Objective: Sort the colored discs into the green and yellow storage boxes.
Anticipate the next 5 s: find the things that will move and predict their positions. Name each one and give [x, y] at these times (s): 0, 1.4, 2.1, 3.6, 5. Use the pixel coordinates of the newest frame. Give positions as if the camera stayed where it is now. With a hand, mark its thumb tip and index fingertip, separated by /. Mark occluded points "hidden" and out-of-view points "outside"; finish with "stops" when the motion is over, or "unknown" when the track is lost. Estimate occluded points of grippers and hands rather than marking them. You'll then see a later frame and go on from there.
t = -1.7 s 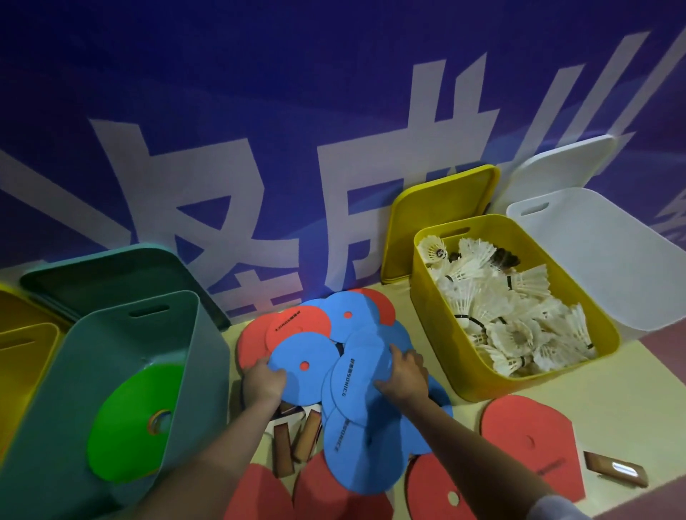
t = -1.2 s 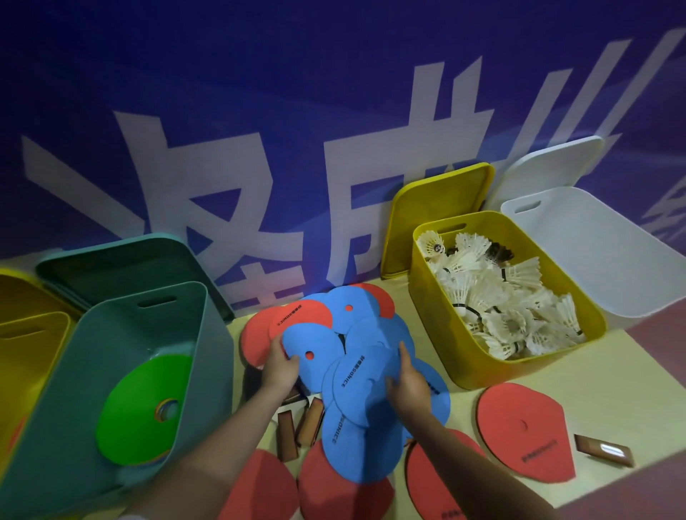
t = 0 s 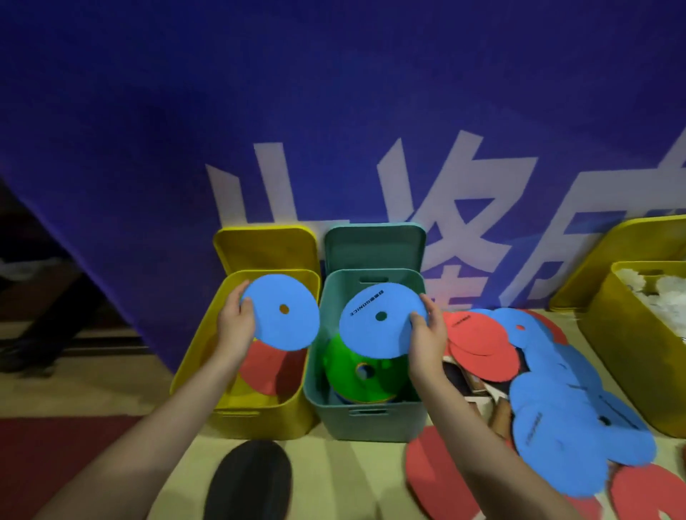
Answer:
blue flat disc: [282, 310] [243, 361] [243, 361] hidden hidden
blue flat disc: [382, 318] [334, 347] [259, 345] [277, 368] [277, 368]
blue flat disc: [538, 391] [538, 391] [538, 391] [538, 391] [572, 419]
blue flat disc: [560, 448] [560, 448] [560, 448] [560, 448] [617, 453]
left hand: [245, 300]/[246, 282] [216, 320]/[219, 301] [202, 330]/[205, 306] [511, 381]/[513, 372] [549, 397]/[546, 373]
right hand: [414, 317]/[418, 296] [362, 340]/[363, 321] [276, 331]/[281, 319] [592, 439]/[598, 435] [654, 454]/[653, 432]

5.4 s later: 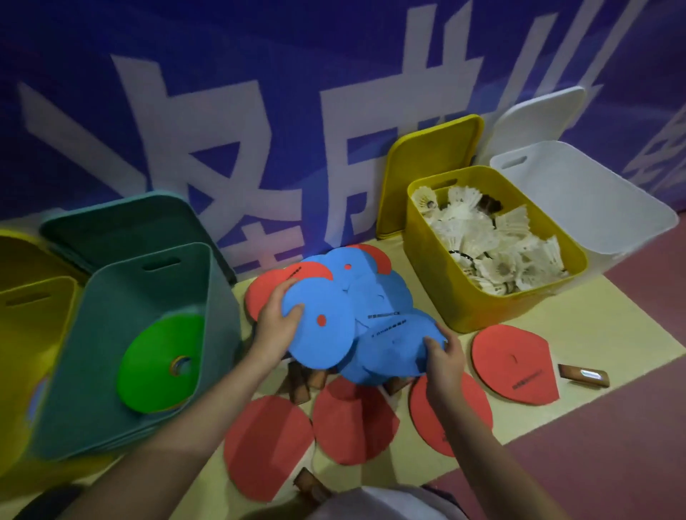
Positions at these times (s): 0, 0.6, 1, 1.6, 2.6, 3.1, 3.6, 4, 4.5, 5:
blue flat disc: [320, 321] outside outside [26, 399] outside outside hidden hidden hidden hidden
blue flat disc: [401, 343] [171, 338] [80, 369] [93, 383] [25, 367] [8, 386] [6, 413] [31, 412] stops
blue flat disc: [422, 335] [422, 335] [422, 335] [422, 335] [422, 335] [422, 335] [422, 335] [422, 335] [422, 335] [407, 343]
left hand: [299, 304]/[297, 280] outside outside [18, 409]/[33, 391] outside outside outside [42, 374]/[68, 352] [297, 368]/[312, 355] [339, 344]/[328, 324]
right hand: [427, 338]/[433, 323] [202, 323]/[210, 300] [112, 351]/[117, 326] [118, 363]/[123, 338] [48, 347]/[53, 325] [15, 365]/[31, 343] outside/[13, 365] [120, 338]/[101, 335] [366, 372]/[368, 371] [421, 348]/[441, 335]

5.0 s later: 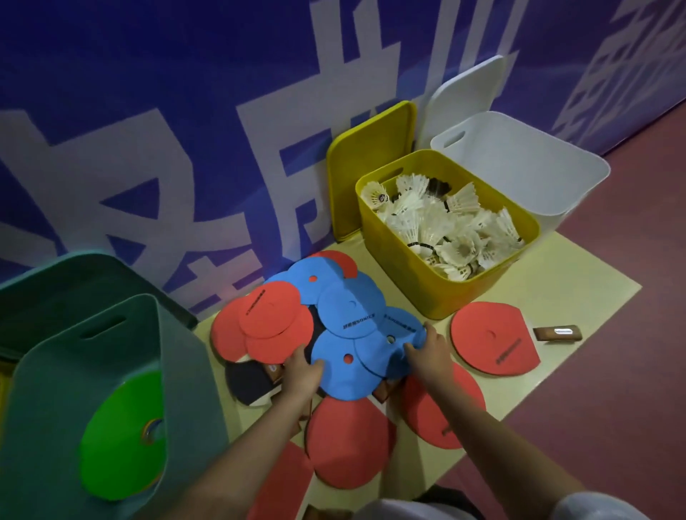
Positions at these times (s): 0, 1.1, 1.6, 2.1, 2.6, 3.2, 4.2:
blue flat disc: [346, 362] [301, 364] [49, 444] outside outside outside hidden
blue flat disc: [390, 341] [375, 355] [224, 380] [46, 451] [81, 436] [21, 425] outside
left hand: [321, 362]/[305, 343] [271, 358]/[270, 330] [21, 430]/[8, 390] outside outside outside outside
right hand: [404, 346]/[421, 327] [402, 353]/[411, 326] [240, 386]/[252, 349] [41, 457]/[53, 411] [73, 438]/[89, 397] [13, 427]/[30, 385] outside

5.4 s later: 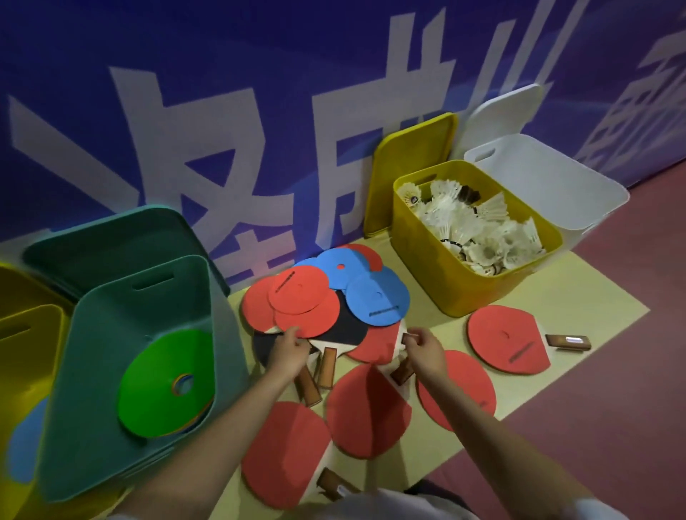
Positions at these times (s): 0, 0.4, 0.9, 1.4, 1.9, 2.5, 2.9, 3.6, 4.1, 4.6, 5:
red flat disc: [298, 289] [298, 289] [303, 288] [302, 290] [311, 285] [253, 254] [58, 313] [37, 408] [44, 410] stops
blue flat disc: [377, 296] [377, 296] [370, 303] [371, 307] [374, 306] [349, 301] [210, 326] [101, 388] [77, 389] outside [36, 452]
left hand: [303, 341]/[302, 330] [294, 304]/[280, 296] [303, 296]/[274, 285] [286, 303]/[275, 283] [296, 288]/[279, 276] [220, 265]/[219, 245] outside [4, 427]/[1, 402] outside outside outside
right hand: [408, 339]/[403, 334] [395, 295]/[414, 284] [391, 300]/[392, 296] [391, 307]/[394, 303] [399, 304]/[402, 287] [381, 305]/[382, 284] [254, 320]/[246, 295] [140, 378]/[141, 350] [119, 369]/[120, 340] outside [48, 431]/[78, 393]

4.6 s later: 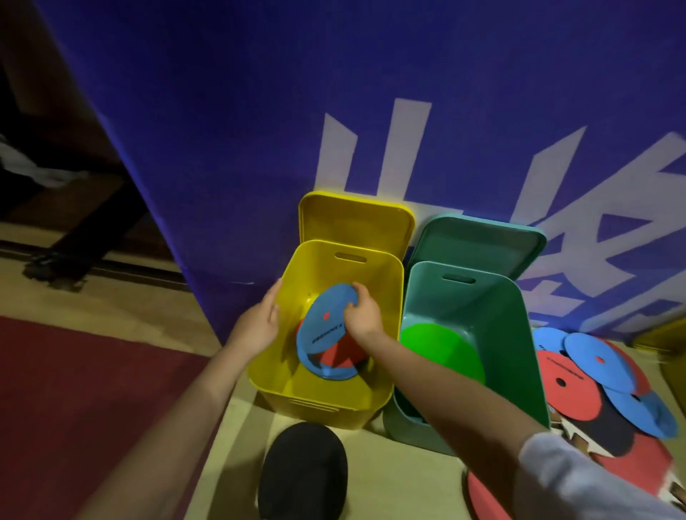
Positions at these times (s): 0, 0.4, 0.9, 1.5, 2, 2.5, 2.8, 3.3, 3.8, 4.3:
blue flat disc: [326, 318] [324, 352] [341, 358] stops
red flat disc: [565, 384] [565, 384] [565, 384] [565, 384] [565, 384] [571, 385] [584, 401] [606, 370] [433, 315] [337, 329]
blue flat disc: [599, 361] [599, 361] [599, 361] [599, 361] [599, 361] [605, 362] [632, 412] [617, 405] [510, 362] [462, 337]
left hand: [276, 305]/[279, 278] [270, 304]/[275, 278] [382, 295]/[391, 289] [574, 365]/[574, 359] [544, 367]/[525, 350] [545, 371]/[534, 344] [552, 386]/[538, 369] [556, 344]/[563, 323] [385, 288]/[386, 267] [306, 324]/[312, 308]
right hand: [350, 306]/[353, 285] [338, 343]/[354, 327] [455, 338]/[450, 319] [683, 438]/[671, 428] [614, 356]/[634, 361] [622, 364]/[640, 356] [657, 429]/[660, 425] [643, 440]/[638, 417] [544, 383]/[550, 361] [496, 354]/[505, 332]

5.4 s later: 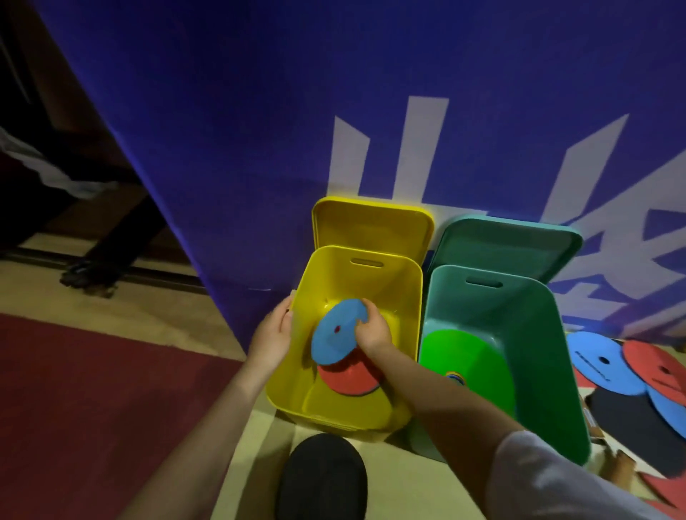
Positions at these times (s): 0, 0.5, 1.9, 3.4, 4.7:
blue flat disc: [338, 330] [343, 346] hidden [442, 359] hidden
blue flat disc: [605, 361] [605, 361] [612, 363] [615, 329] [350, 344]
blue flat disc: [671, 411] [671, 411] [657, 417] [674, 421] [424, 361]
left hand: [290, 312]/[295, 296] [285, 314]/[289, 298] [604, 361]/[587, 350] [598, 322]/[591, 291] [333, 343]/[335, 333]
right hand: [355, 324]/[359, 306] [350, 329]/[356, 318] outside outside [475, 366]/[470, 340]

